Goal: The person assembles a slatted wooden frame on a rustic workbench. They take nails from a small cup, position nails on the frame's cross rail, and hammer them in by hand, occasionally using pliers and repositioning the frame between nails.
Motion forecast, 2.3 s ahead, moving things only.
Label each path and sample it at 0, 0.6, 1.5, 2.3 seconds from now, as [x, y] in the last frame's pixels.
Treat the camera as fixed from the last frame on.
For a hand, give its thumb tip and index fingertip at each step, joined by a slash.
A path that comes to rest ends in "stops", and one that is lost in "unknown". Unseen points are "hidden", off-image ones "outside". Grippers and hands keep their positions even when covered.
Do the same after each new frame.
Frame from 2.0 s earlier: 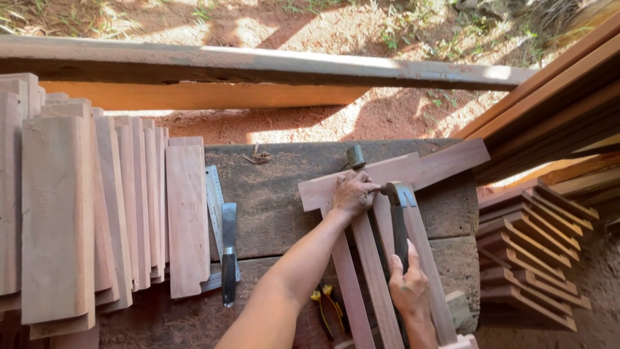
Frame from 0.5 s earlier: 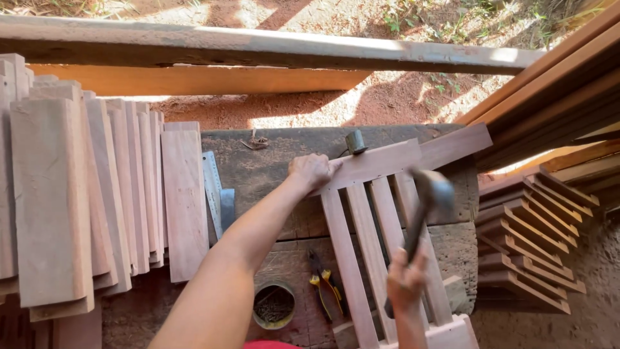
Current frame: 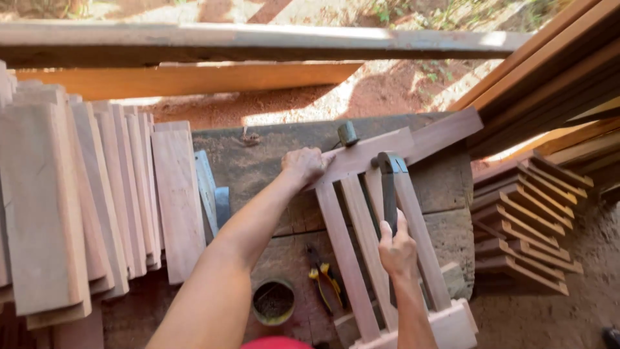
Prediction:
claw hammer with black handle: [389, 192] [391, 195] [316, 321] [308, 333]
left hand: [324, 158]/[315, 161] [325, 160]/[314, 163] [244, 248]/[253, 247] [262, 282]/[260, 284]
right hand: [384, 224]/[395, 210] [385, 227]/[395, 214] outside/[328, 342] outside

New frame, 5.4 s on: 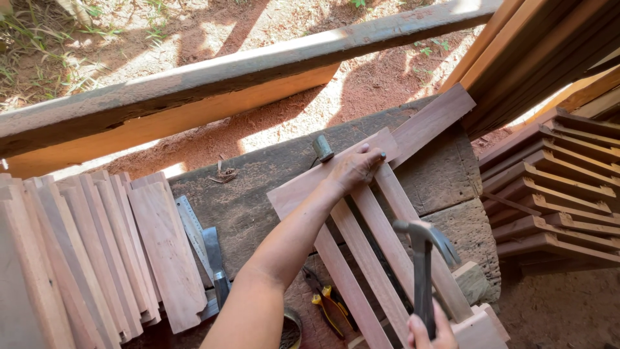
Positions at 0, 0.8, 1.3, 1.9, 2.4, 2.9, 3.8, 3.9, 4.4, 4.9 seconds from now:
claw hammer with black handle: [422, 271] [431, 203] [412, 233] [413, 232] [412, 232] [415, 230] [417, 232] [417, 232] [418, 227] [390, 211]
handful of small nails: [378, 155] [377, 157] [377, 158] [350, 164] [264, 170] [338, 175] [354, 160] [354, 161] [359, 163] [357, 165]
left hand: [379, 159]/[377, 161] [373, 161]/[377, 161] [375, 160]/[372, 163] [355, 170]/[354, 167] [262, 170]/[268, 167] [341, 174]/[345, 172] [356, 167]/[356, 162] [356, 167]/[355, 162] [360, 169]/[359, 167] [357, 172]/[365, 164]
right hand: [416, 321]/[426, 298] [423, 249]/[443, 227] [409, 274]/[422, 252] [409, 270]/[420, 256] [407, 269]/[418, 254] [410, 268]/[420, 260] [412, 267]/[421, 258] [411, 267]/[421, 258] [415, 265]/[424, 248] [394, 250]/[405, 226]

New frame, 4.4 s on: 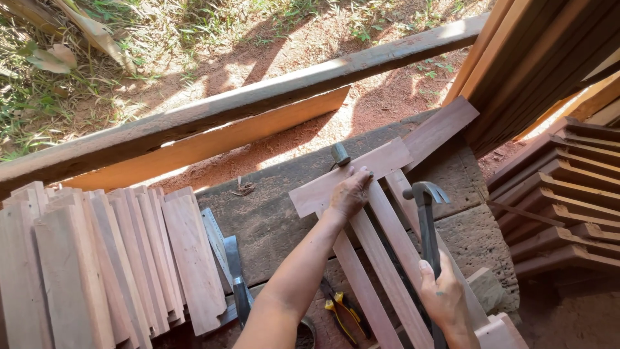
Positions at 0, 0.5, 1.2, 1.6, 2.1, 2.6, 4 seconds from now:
claw hammer with black handle: [428, 233] [400, 216] [433, 259] [438, 270] [436, 281] [423, 296] outside
handful of small nails: [369, 174] [368, 176] [367, 175] [286, 228] [281, 252] [282, 288] outside
left hand: [370, 179]/[369, 178] [368, 183]/[375, 174] [371, 178]/[369, 181] [292, 230]/[297, 228] [278, 247]/[285, 248] [285, 295]/[285, 286] outside
right hand: [426, 268]/[435, 252] [404, 251]/[415, 229] [432, 298]/[443, 284] [432, 304]/[444, 293] [429, 304]/[441, 295] [413, 336]/[422, 332] outside

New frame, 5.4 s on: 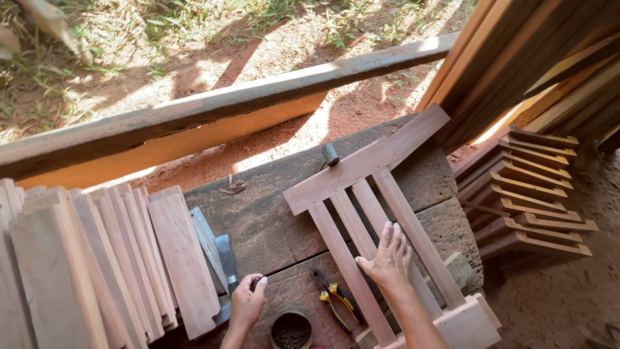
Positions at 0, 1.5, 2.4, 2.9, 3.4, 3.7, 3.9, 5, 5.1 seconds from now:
claw hammer with black handle: outside outside outside outside outside outside outside outside [342, 329]
slatted wooden frame: [384, 252] [389, 228] [393, 238] [387, 239] [395, 257] stops
loose wooden plank: [412, 136] [420, 128] [279, 221] [267, 206] [264, 211] stops
handful of small nails: [256, 282] hidden hidden hidden hidden [222, 326] [206, 346] [257, 272] [263, 264]
left hand: [262, 281]/[263, 279] [357, 205]/[352, 185] [231, 251]/[221, 227] [234, 232]/[227, 209] [214, 255]/[204, 235] [226, 326]/[225, 307] outside/[211, 335] [230, 341]/[226, 339] [272, 268]/[270, 258]
right hand: [359, 260]/[391, 222] [372, 258]/[403, 216] [373, 245]/[405, 211] [365, 250]/[392, 214] [377, 262]/[400, 238] [318, 342]/[320, 321] outside outside [346, 348]/[349, 336]

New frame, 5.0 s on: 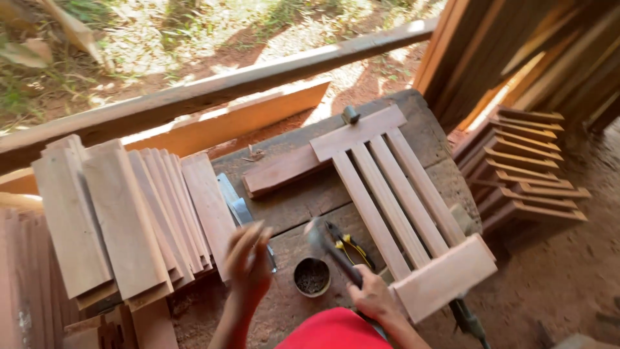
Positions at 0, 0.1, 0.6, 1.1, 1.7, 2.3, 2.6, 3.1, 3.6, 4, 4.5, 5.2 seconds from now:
claw hammer with black handle: [339, 258] [357, 243] [403, 248] [394, 231] [383, 201] [369, 168] [368, 169] [395, 227] [401, 237] [403, 228] [400, 207] [401, 171]
handful of small nails: [285, 193] [289, 184] [336, 144] [334, 146] [337, 147] [340, 151] [340, 150] [344, 138] [355, 138] stops
left hand: [268, 240]/[265, 234] [297, 188]/[295, 178] [338, 148]/[340, 145] [336, 149]/[337, 148] [337, 149]/[340, 146] [338, 151]/[340, 147] [338, 151]/[341, 149] [346, 141]/[349, 136] [357, 140]/[358, 137] stops
right hand: [351, 289]/[351, 278] [362, 274]/[364, 267] [398, 283]/[399, 279] [391, 264]/[391, 258] [383, 230]/[383, 228] [373, 193]/[381, 177] [373, 194]/[382, 182] [396, 256]/[397, 249] [401, 266]/[404, 260] [402, 257]/[404, 252] [400, 235]/[404, 226] [401, 197]/[407, 187]

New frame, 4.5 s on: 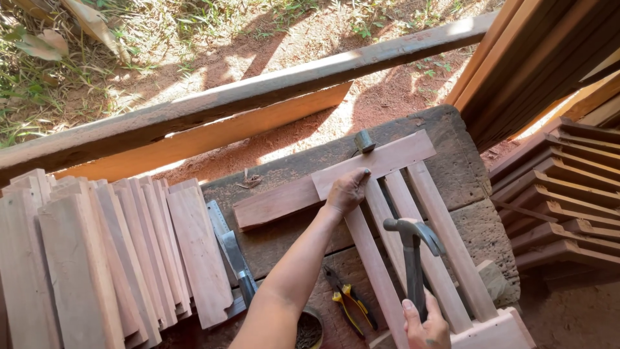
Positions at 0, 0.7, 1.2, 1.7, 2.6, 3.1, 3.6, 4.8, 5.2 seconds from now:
claw hammer with black handle: [414, 267] [419, 231] [429, 217] [405, 215] [335, 309] outside [269, 345] [262, 342] [262, 342]
handful of small nails: [366, 174] [365, 173] [368, 177] [368, 179] [275, 276] hidden hidden hidden hidden
left hand: [367, 176]/[370, 174] [366, 176]/[368, 174] [367, 180]/[371, 174] [366, 181]/[372, 173] [285, 284]/[287, 276] unknown
right hand: [410, 304]/[416, 289] [414, 265]/[424, 249] [420, 255]/[436, 238] [405, 250]/[421, 229] unknown

